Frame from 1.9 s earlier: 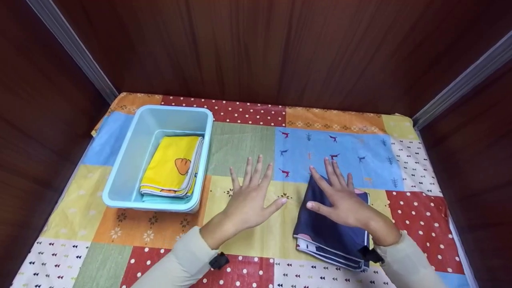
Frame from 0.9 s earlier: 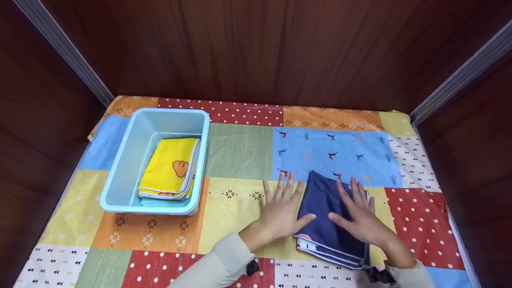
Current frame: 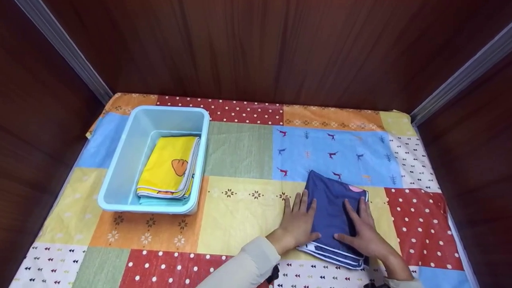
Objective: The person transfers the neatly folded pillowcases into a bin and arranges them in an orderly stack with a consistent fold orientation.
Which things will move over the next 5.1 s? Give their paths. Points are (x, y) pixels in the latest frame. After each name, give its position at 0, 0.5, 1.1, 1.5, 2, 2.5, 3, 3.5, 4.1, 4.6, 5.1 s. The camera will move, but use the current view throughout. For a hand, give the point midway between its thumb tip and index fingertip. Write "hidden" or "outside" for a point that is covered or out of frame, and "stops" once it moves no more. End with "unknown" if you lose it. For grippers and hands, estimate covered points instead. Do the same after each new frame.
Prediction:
folded navy blue pillowcase: (333, 219) (333, 219) (332, 219) (334, 220) (336, 216) (333, 214) (333, 215) (333, 215) (334, 206) (334, 197) (334, 191)
left hand: (322, 214) (322, 210) (314, 189) (317, 193) (317, 187) (321, 194) (319, 199) (319, 197) (319, 189) (317, 179) (316, 172)
right hand: (343, 215) (349, 213) (371, 203) (369, 203) (370, 197) (356, 204) (352, 208) (353, 205) (354, 196) (354, 186) (355, 179)

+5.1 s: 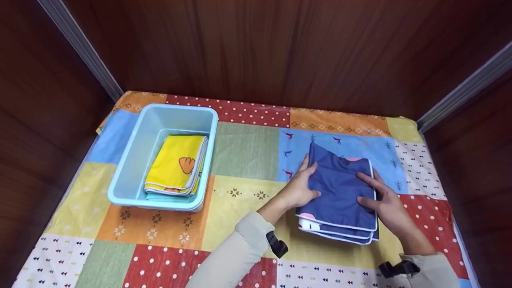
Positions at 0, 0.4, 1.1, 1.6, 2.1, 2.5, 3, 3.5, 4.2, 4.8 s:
folded navy blue pillowcase: (340, 194) (337, 185) (328, 172) (320, 169) (303, 166) (288, 162) (272, 158) (251, 155) (217, 149) (187, 150)
left hand: (322, 175) (319, 167) (308, 152) (299, 149) (281, 146) (267, 142) (252, 138) (231, 135) (200, 129) (172, 131)
right hand: (361, 183) (360, 174) (354, 159) (345, 154) (327, 151) (314, 145) (298, 140) (278, 135) (247, 130) (220, 133)

